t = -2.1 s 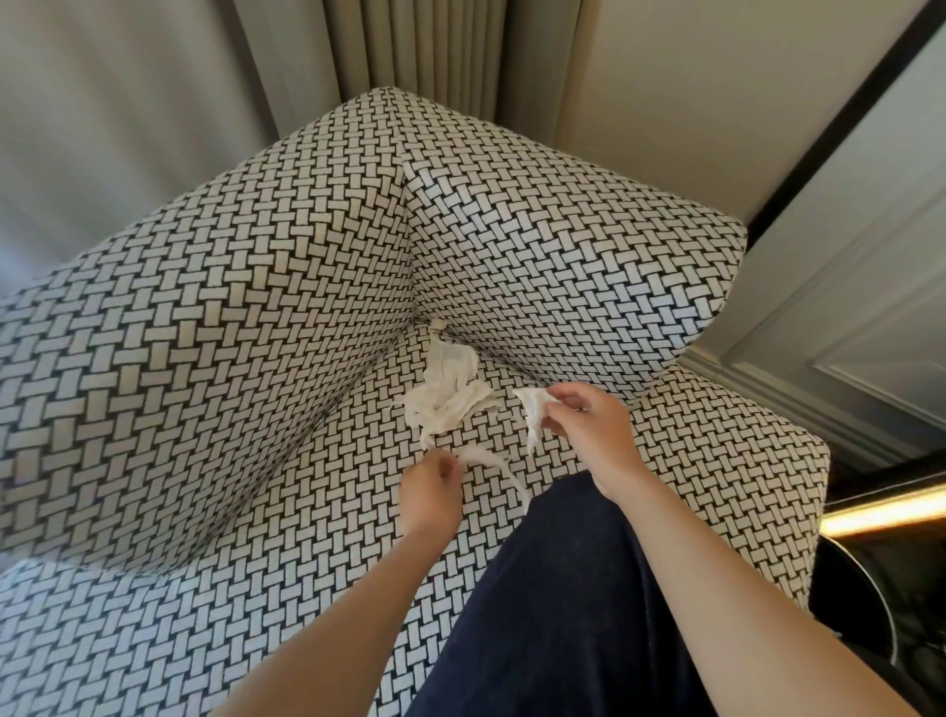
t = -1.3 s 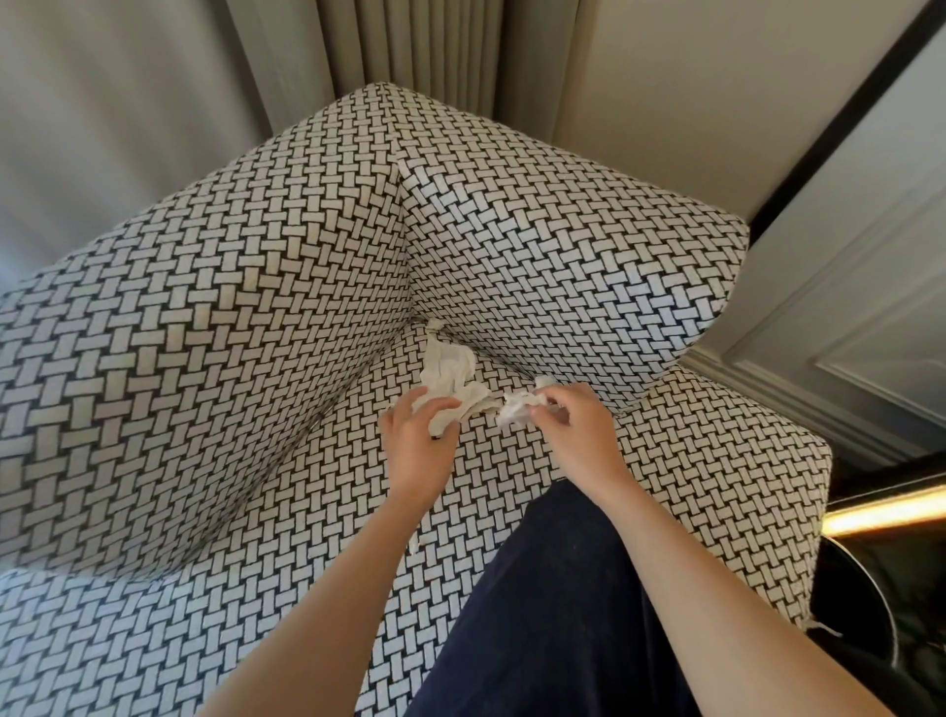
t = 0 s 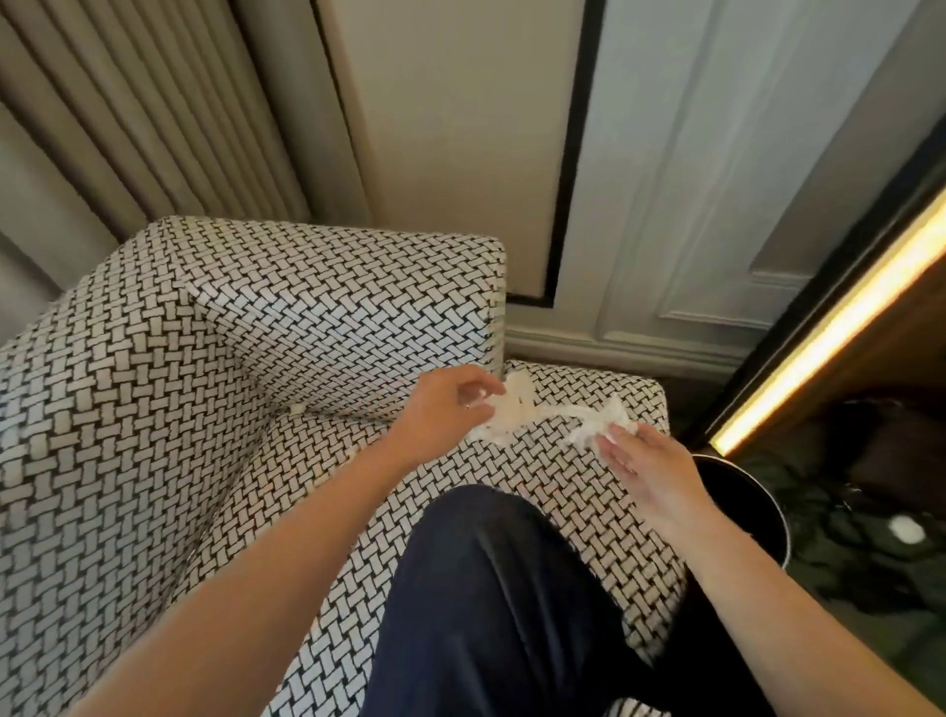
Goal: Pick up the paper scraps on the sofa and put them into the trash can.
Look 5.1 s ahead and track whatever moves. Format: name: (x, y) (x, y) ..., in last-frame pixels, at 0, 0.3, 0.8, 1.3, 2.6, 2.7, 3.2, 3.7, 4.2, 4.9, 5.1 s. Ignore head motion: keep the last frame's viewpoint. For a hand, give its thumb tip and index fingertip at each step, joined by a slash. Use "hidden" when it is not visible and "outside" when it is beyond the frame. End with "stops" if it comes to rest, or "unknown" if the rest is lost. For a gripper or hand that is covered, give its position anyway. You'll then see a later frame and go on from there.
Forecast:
large crumpled white tissue scrap: (507, 409) (664, 414) (766, 450) (742, 469) hidden hidden hidden hidden hidden hidden hidden
torn white tissue scrap: (603, 421) (749, 456) (826, 516) (755, 496) hidden hidden hidden hidden hidden hidden hidden
thin white tissue strip: (562, 412) (713, 437) (790, 490) hidden hidden hidden hidden hidden hidden hidden hidden
long twisted white tissue scrap: (336, 459) (336, 459) (336, 459) (336, 459) (336, 459) (336, 459) (376, 481) (414, 455) (428, 433) (415, 453) (404, 465)
small white tissue shred: hidden hidden hidden hidden hidden hidden hidden (369, 465) (390, 464) (379, 459) (364, 452)
left hand: (493, 408)/(508, 391) (651, 405)/(674, 392) (763, 447)/(772, 430) (713, 450)/(719, 439) (311, 431)/(320, 421) (287, 458)/(296, 448) (286, 528)/(294, 510) (341, 494)/(347, 463) (373, 477)/(386, 445) (383, 459)/(390, 458) (388, 458)/(391, 454)
right hand: (608, 429)/(607, 426) (755, 469)/(753, 461) (830, 528)/(826, 529) (781, 490)/(781, 515) (383, 431)/(373, 424) (358, 449)/(349, 445) (346, 529)/(348, 499) (394, 451)/(382, 460) (410, 419)/(399, 424) (391, 459)/(389, 420) (380, 471)/(370, 439)

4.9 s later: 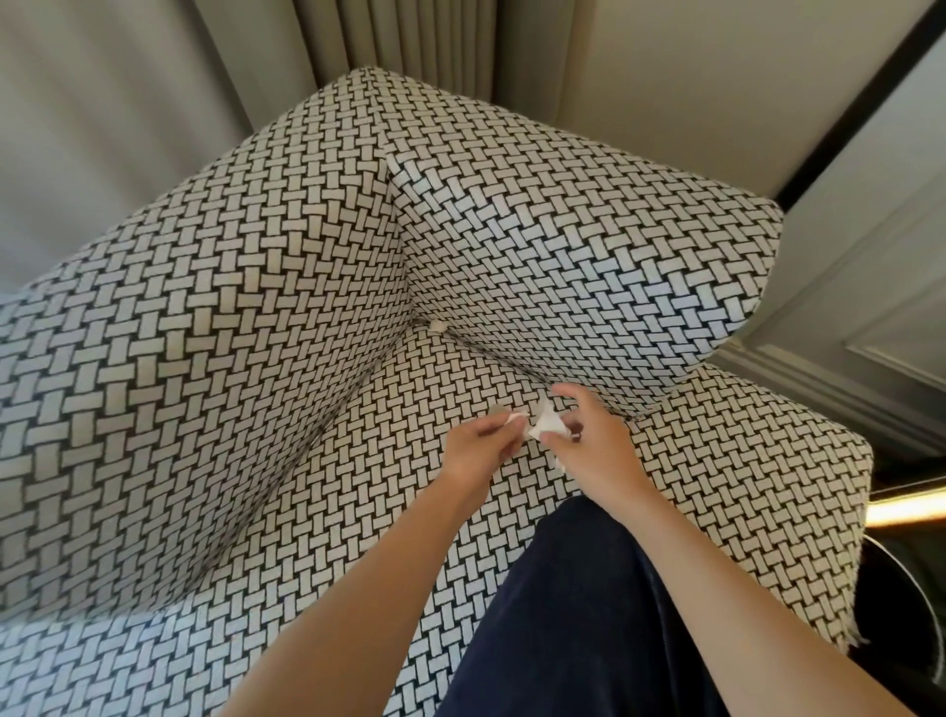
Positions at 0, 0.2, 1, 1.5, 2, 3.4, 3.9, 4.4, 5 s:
long twisted white tissue scrap: (550, 423) (535, 432) (513, 411) (518, 407) (588, 391) (944, 604) hidden hidden hidden
tiny white paper wad: (438, 325) (438, 325) (438, 325) (489, 347) (566, 381) hidden hidden hidden hidden
left hand: (524, 422)/(532, 423) (536, 426)/(541, 424) (519, 363)/(497, 371) (460, 347)/(445, 326) (552, 380)/(569, 377) outside/(934, 537) (880, 502)/(874, 487) (505, 496)/(508, 441) (455, 642)/(481, 581)
right hand: (540, 429)/(546, 384) (526, 438)/(521, 398) (522, 404)/(518, 399) (530, 395)/(527, 393) (605, 386)/(601, 385) outside (907, 542)/(904, 527) (686, 443)/(669, 438) (489, 515)/(496, 447)

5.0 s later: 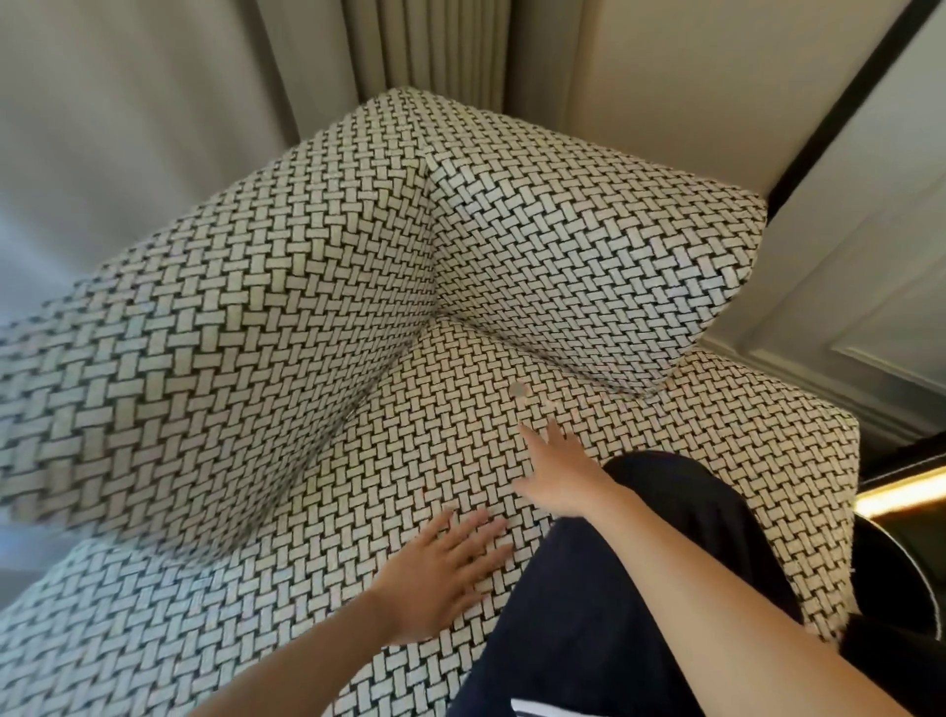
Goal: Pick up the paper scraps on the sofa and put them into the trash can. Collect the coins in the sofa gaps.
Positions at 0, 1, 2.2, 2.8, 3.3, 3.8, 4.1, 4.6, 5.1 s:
tiny white paper sliver: (547, 405) (534, 408) (558, 387) (909, 534) hidden hidden hidden hidden hidden
left hand: (488, 588)/(510, 535) (451, 493)/(457, 479) (562, 397)/(564, 383) (922, 536)/(904, 509) (878, 492)/(869, 484) (652, 378)/(667, 368) (457, 469)/(449, 420) (437, 489)/(439, 437) (424, 501)/(422, 465)
right hand: (516, 473)/(520, 415) (508, 436)/(509, 397) (568, 394)/(569, 366) (920, 535)/(918, 531) outside (845, 432)/(848, 419) (669, 367)/(660, 354) (440, 395)/(429, 387) (342, 426)/(331, 404)

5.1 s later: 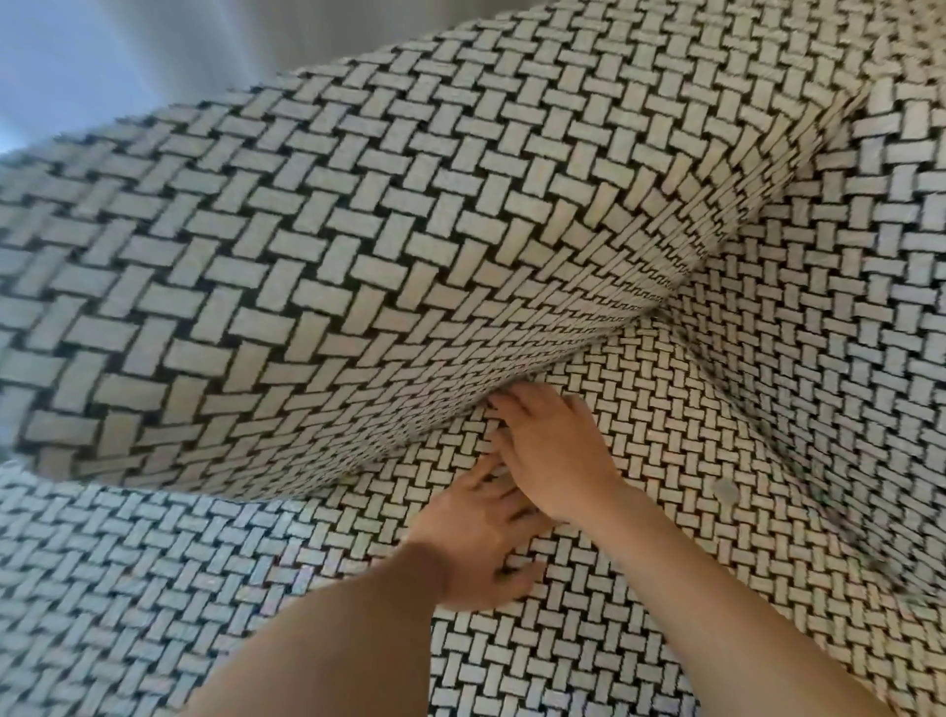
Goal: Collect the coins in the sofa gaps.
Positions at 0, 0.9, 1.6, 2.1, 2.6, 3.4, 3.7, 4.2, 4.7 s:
shiny round coin: hidden hidden (599, 438) (615, 479) stops
shiny round coin: hidden hidden hidden hidden hidden (651, 328) (641, 386) (650, 472) (650, 472)
left hand: (543, 567)/(557, 514) (543, 556)/(578, 488) stops
right hand: (489, 420)/(484, 378) (547, 431)/(523, 387) (597, 497)/(582, 430) (657, 409)/(658, 359) (619, 336)/(659, 305) (633, 364)/(651, 324) (632, 422)/(641, 371) (734, 434)/(736, 409) (708, 403)/(750, 402)

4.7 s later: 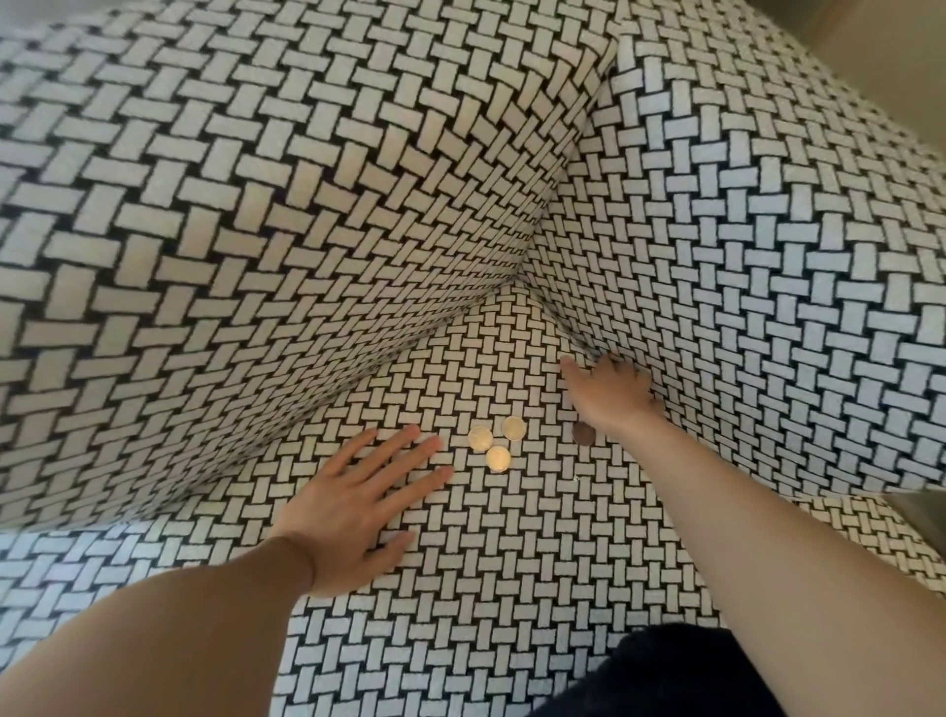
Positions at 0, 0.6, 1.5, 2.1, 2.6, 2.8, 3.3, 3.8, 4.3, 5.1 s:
shiny round coin: hidden hidden hidden hidden (599, 461) (549, 480) (535, 479) stops
right hand: (566, 356)/(607, 351) (539, 335)/(567, 306) (585, 368)/(626, 358) (588, 381)/(627, 381) (590, 453)/(603, 475) (550, 483)/(544, 487) (639, 432)/(646, 396) (625, 410)/(678, 419) (624, 415)/(657, 431) (640, 417)/(655, 450)

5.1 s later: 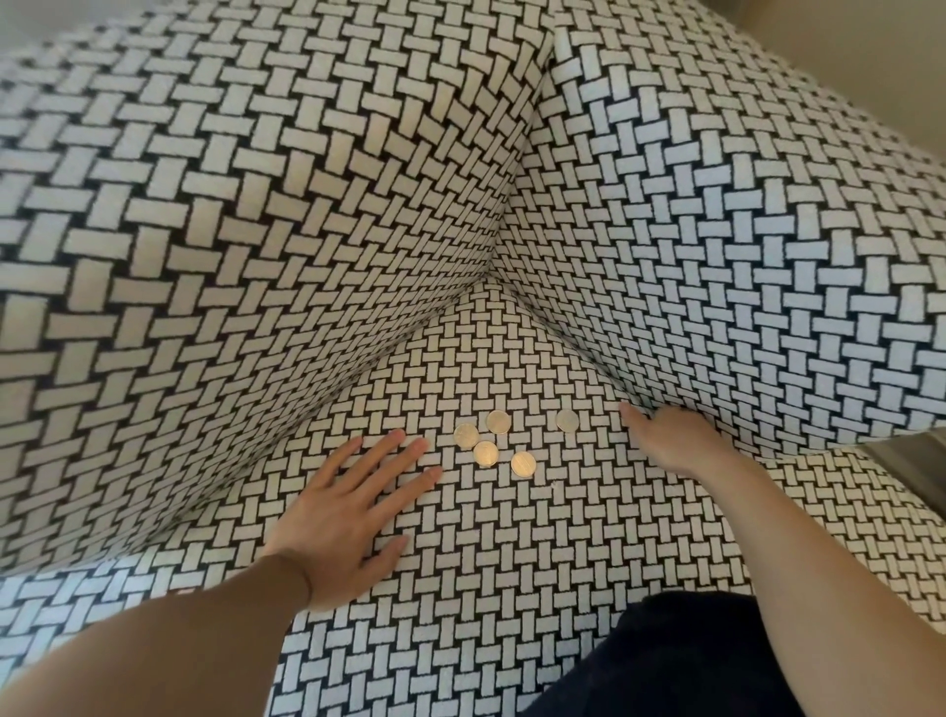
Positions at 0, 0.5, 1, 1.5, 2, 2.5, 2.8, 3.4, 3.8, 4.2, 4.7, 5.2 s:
shiny round coin: hidden hidden hidden (625, 406) (559, 444) (558, 446) (532, 450) stops
right hand: (622, 398)/(642, 429) (601, 395)/(662, 399) (616, 422)/(655, 413) (617, 405)/(614, 397) (589, 419)/(582, 404) (555, 450)/(573, 428) (523, 436)/(527, 421) (630, 411)/(655, 419) (633, 406)/(655, 452) (623, 382)/(634, 387) (558, 345)/(585, 361) (544, 364)/(590, 352)

